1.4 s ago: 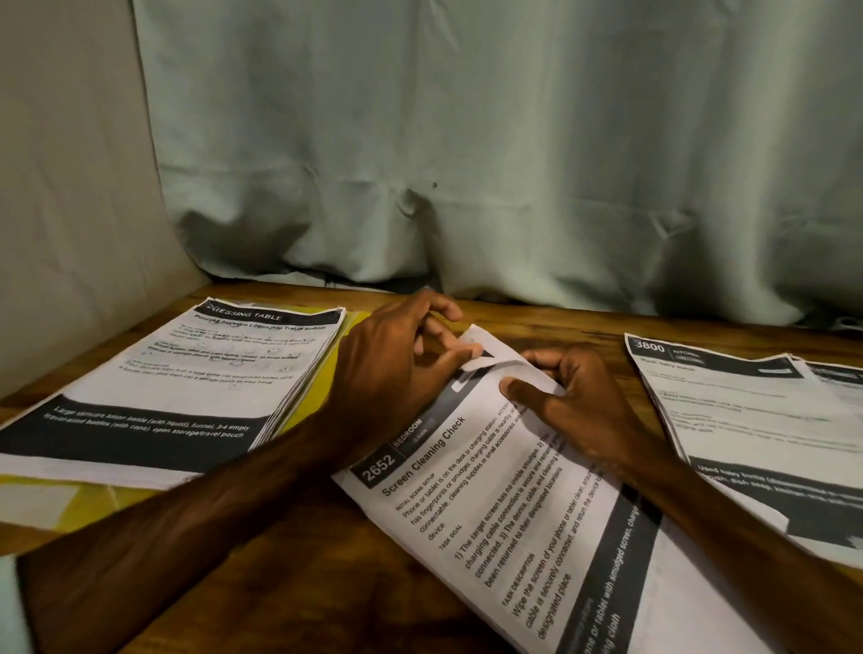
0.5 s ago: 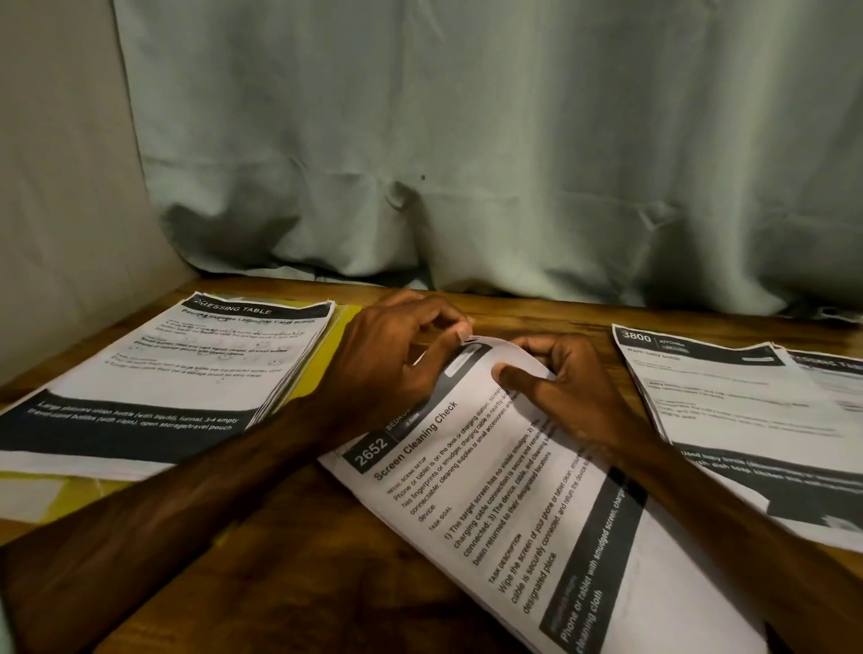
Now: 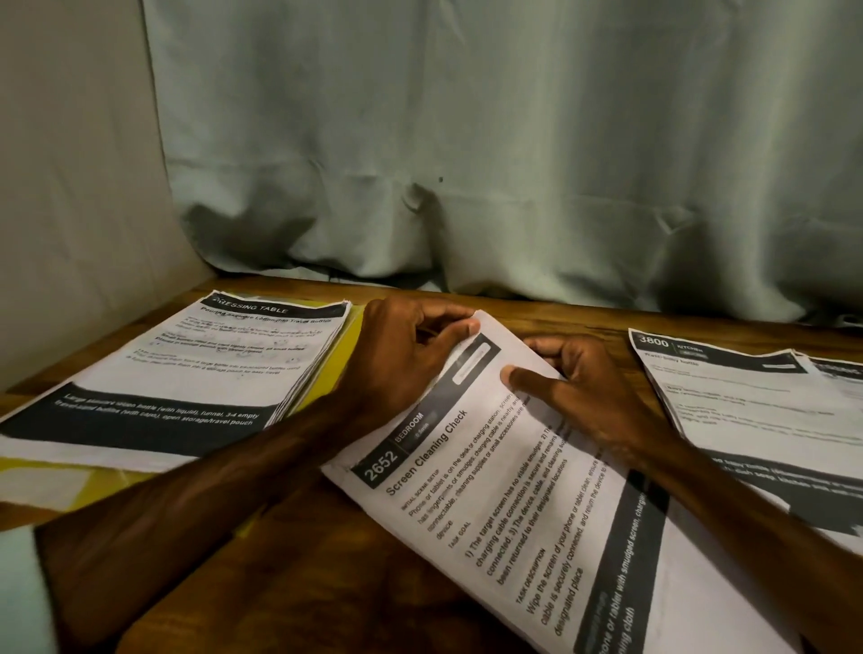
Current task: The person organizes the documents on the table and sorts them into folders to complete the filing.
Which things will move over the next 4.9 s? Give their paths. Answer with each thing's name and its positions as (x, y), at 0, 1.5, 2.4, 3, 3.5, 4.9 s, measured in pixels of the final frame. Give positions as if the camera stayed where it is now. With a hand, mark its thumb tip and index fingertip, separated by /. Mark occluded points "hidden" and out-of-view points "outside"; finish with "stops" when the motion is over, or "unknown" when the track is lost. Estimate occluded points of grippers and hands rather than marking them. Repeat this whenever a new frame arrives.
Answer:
paper packet headed 2652 Screen Cleaning Check: (546, 512) (557, 535) (525, 435) (534, 257) (553, 242) (559, 303)
left hand: (473, 321)/(477, 306) (491, 340)/(497, 314) (439, 323)/(443, 304) (480, 232)/(472, 232) (488, 246)/(478, 234) (388, 277)/(387, 254)
right hand: (510, 371)/(497, 356) (503, 349)/(501, 328) (552, 359)/(543, 355) (594, 291)/(608, 260) (611, 305)/(637, 276) (681, 352)/(680, 316)

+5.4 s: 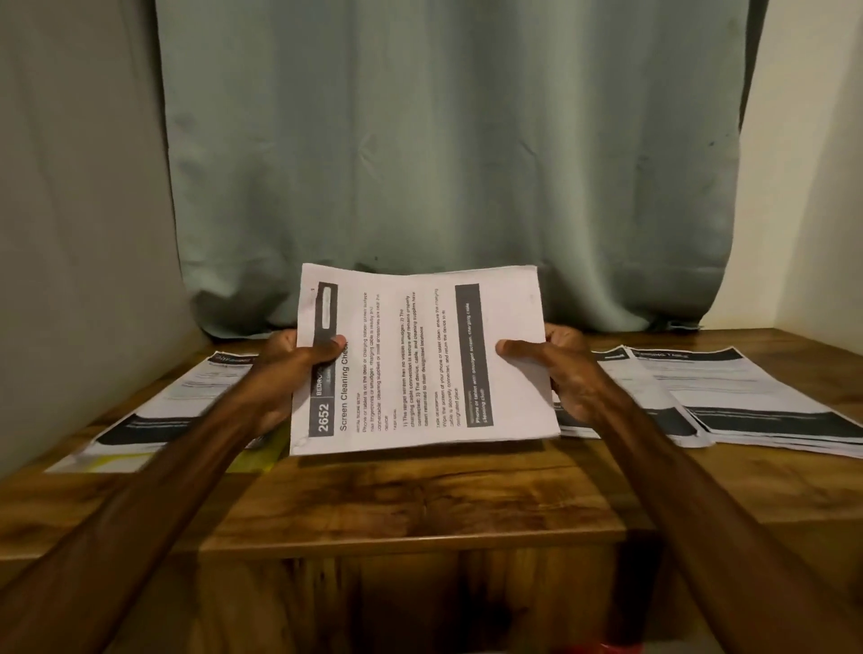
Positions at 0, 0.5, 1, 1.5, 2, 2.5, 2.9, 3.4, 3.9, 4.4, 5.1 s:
paper packet headed 2652 Screen Cleaning Check: (423, 356) (433, 353) (432, 345) (434, 351) (416, 365) (434, 396) (443, 430) (442, 452) (443, 461) stops
left hand: (342, 343)/(343, 338) (363, 354)/(356, 347) (349, 364)/(344, 351) (358, 360)/(350, 350) (346, 344)/(351, 334) (371, 364)/(377, 356) (376, 401)/(381, 386) (379, 352)/(380, 351) (374, 374)/(374, 375) (370, 384)/(368, 388) (369, 385)/(368, 387)
right hand: (496, 346)/(503, 335) (503, 356)/(514, 339) (503, 365)/(521, 343) (499, 373)/(513, 347) (513, 351)/(515, 326) (448, 350)/(447, 343) (406, 342)/(406, 337) (402, 368)/(403, 360) (396, 379)/(397, 371) (401, 389)/(396, 383) (411, 378)/(414, 372)

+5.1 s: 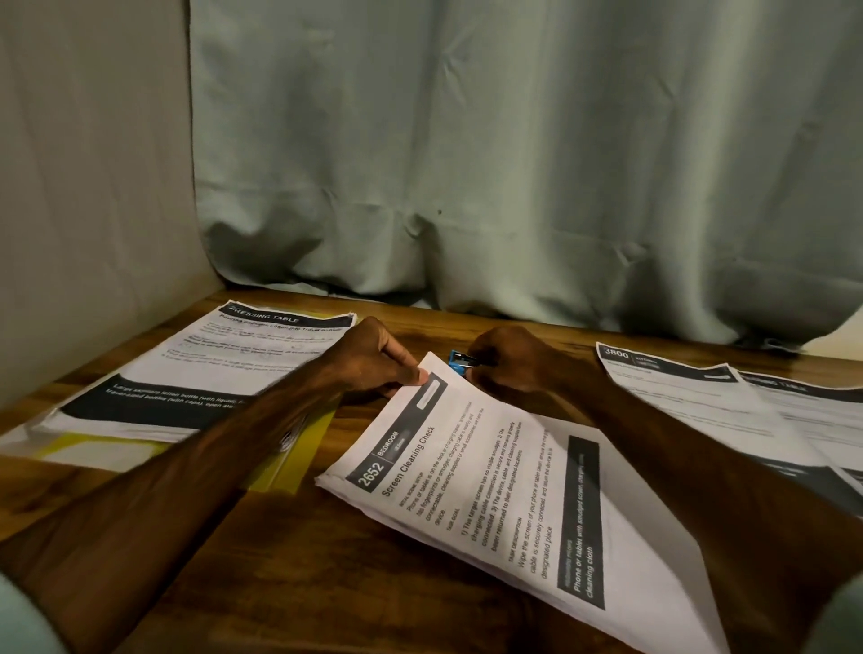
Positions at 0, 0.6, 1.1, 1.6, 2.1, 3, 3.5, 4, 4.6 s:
paper packet headed 2652 Screen Cleaning Check: (510, 492) (508, 475) (517, 475) (518, 468) (518, 470) (516, 469) stops
small blue stapler: (467, 363) (469, 337) (462, 350) (457, 346) (456, 342) (459, 338) (457, 335) (486, 324) (494, 325)
left hand: (424, 375)/(421, 376) (426, 359)/(423, 357) (436, 353)/(435, 344) (441, 346)/(431, 333) (442, 342)/(439, 328) (438, 344)/(431, 340) (430, 341)/(425, 338) (435, 348)/(431, 340) (436, 349)/(433, 338)
right hand: (471, 370)/(472, 362) (467, 317)/(460, 345) (460, 351)/(444, 341) (458, 347)/(438, 336) (458, 344)/(441, 337) (465, 342)/(448, 334) (460, 338)/(442, 332) (451, 340)/(459, 339) (457, 335)/(459, 338)

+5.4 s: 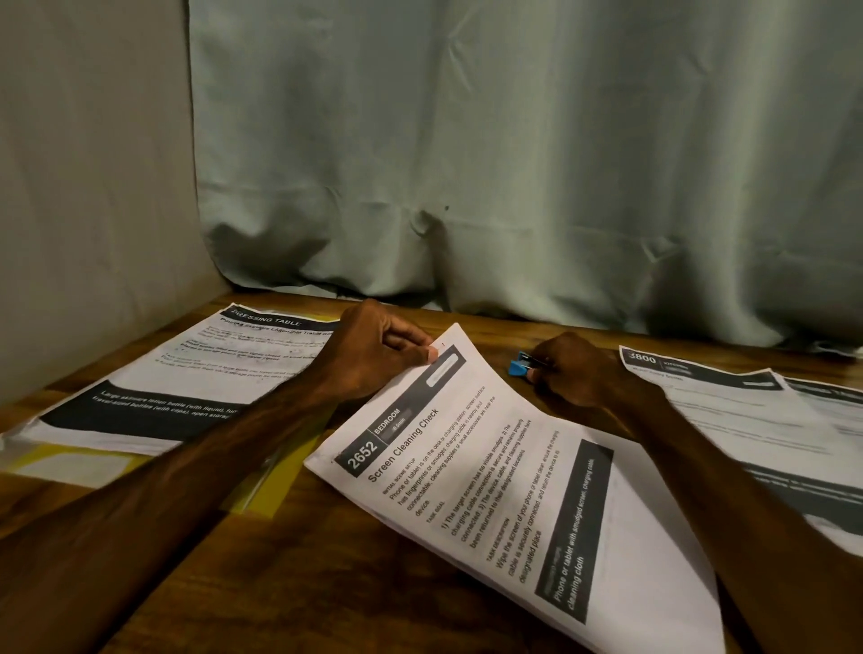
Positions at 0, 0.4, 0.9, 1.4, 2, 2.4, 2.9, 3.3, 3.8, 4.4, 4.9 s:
paper packet headed 2652 Screen Cleaning Check: (519, 483) (506, 467) (475, 430) (441, 381) (577, 322) (530, 320) (461, 364) (465, 395) (448, 408) stops
paper stack headed Dressing Table: (200, 373) (200, 373) (200, 373) (202, 388) (310, 386) (436, 424) (452, 482) (443, 516) stops
left hand: (433, 349)/(432, 342) (429, 332)/(428, 323) (361, 307)/(353, 322) (285, 349)/(216, 326) (285, 348)/(258, 321) (375, 372)/(358, 369) (358, 356)/(353, 368) (344, 353)/(358, 376) (378, 353)/(359, 358) (379, 372)/(361, 354) (429, 379)/(404, 323)
right hand: (529, 374)/(532, 371) (494, 315)/(494, 354) (501, 371)/(487, 365) (487, 360)/(482, 368) (599, 352)/(581, 354) (563, 343)/(559, 345) (520, 353)/(512, 355) (513, 356)/(522, 353) (496, 381)/(500, 360) (508, 376)/(511, 362) (546, 378)/(541, 383)

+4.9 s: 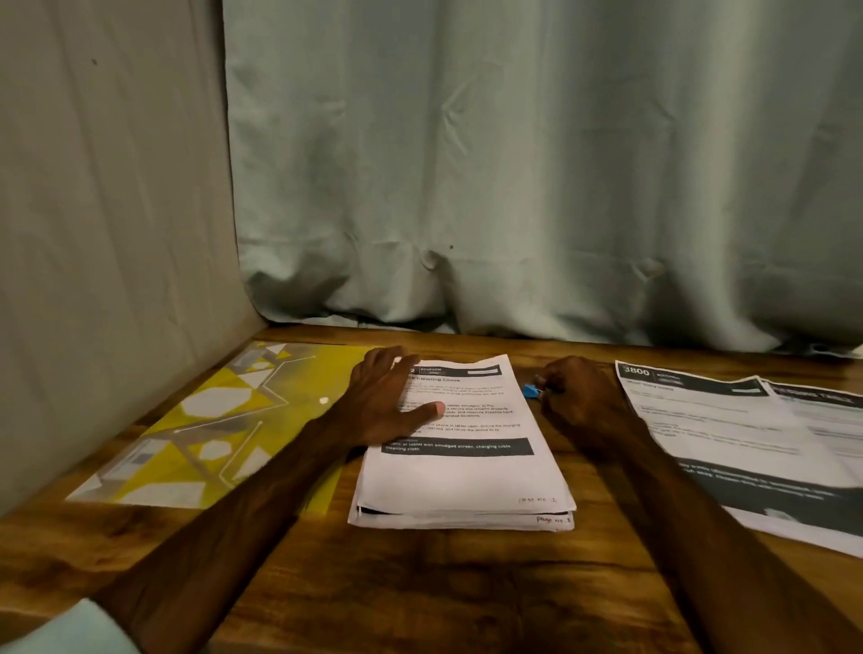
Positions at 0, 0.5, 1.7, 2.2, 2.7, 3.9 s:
small blue stapler: (538, 390) (555, 389) (566, 384) stops
paper packet headed 3800 Kitchen: (728, 438) (728, 438) (728, 438) (758, 442) (748, 435) (769, 381)
left hand: (441, 404)/(418, 354) (448, 427)/(433, 384) (680, 445)/(650, 446) (701, 426)/(674, 426) (683, 421)/(661, 401) (709, 335)/(685, 317)
right hand: (545, 397)/(540, 402) (552, 403)/(555, 389) (719, 460)/(724, 449) (726, 447)/(730, 438) (743, 444)/(742, 440) (862, 346)/outside

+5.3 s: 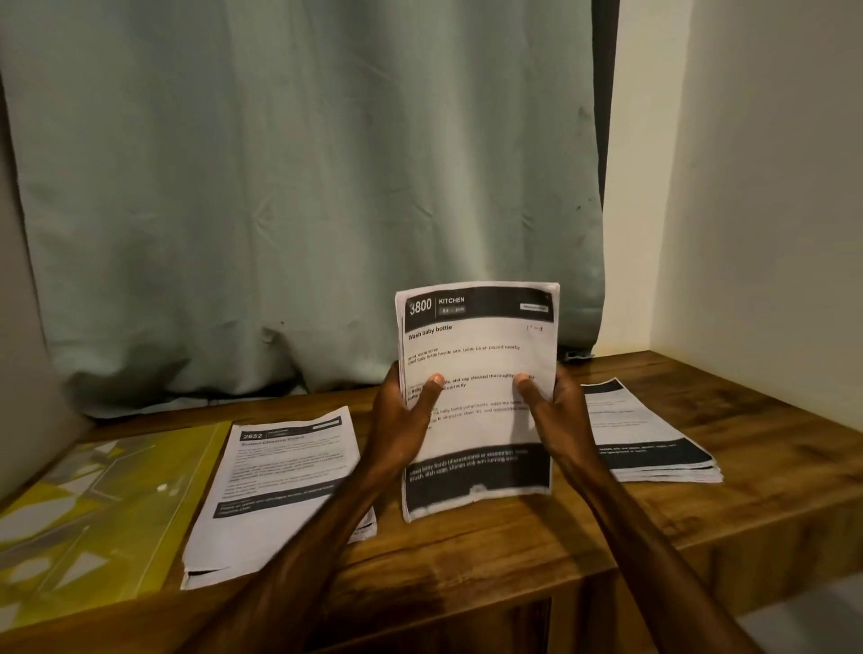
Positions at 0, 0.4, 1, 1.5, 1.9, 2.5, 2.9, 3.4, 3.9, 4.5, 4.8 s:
paper packet headed 3800 Kitchen: (477, 398) (454, 401) (424, 506) (427, 500) (428, 496) (427, 497) (427, 497) (427, 497) (429, 495) stops
left hand: (438, 376)/(425, 362) (414, 386)/(415, 385) (345, 439)/(339, 435) (354, 431)/(349, 428) (354, 431)/(344, 432) (350, 427)/(344, 425) (351, 439)/(348, 426) (352, 427)/(351, 421) (361, 431)/(350, 424) (358, 432)/(353, 429) (348, 418)/(356, 418)
right hand: (520, 376)/(530, 361) (486, 327)/(484, 318) (384, 446)/(378, 445) (379, 438)/(376, 432) (382, 438)/(378, 427) (387, 441)/(382, 426) (386, 440)/(381, 423) (386, 441)/(379, 420) (386, 437)/(383, 414) stops

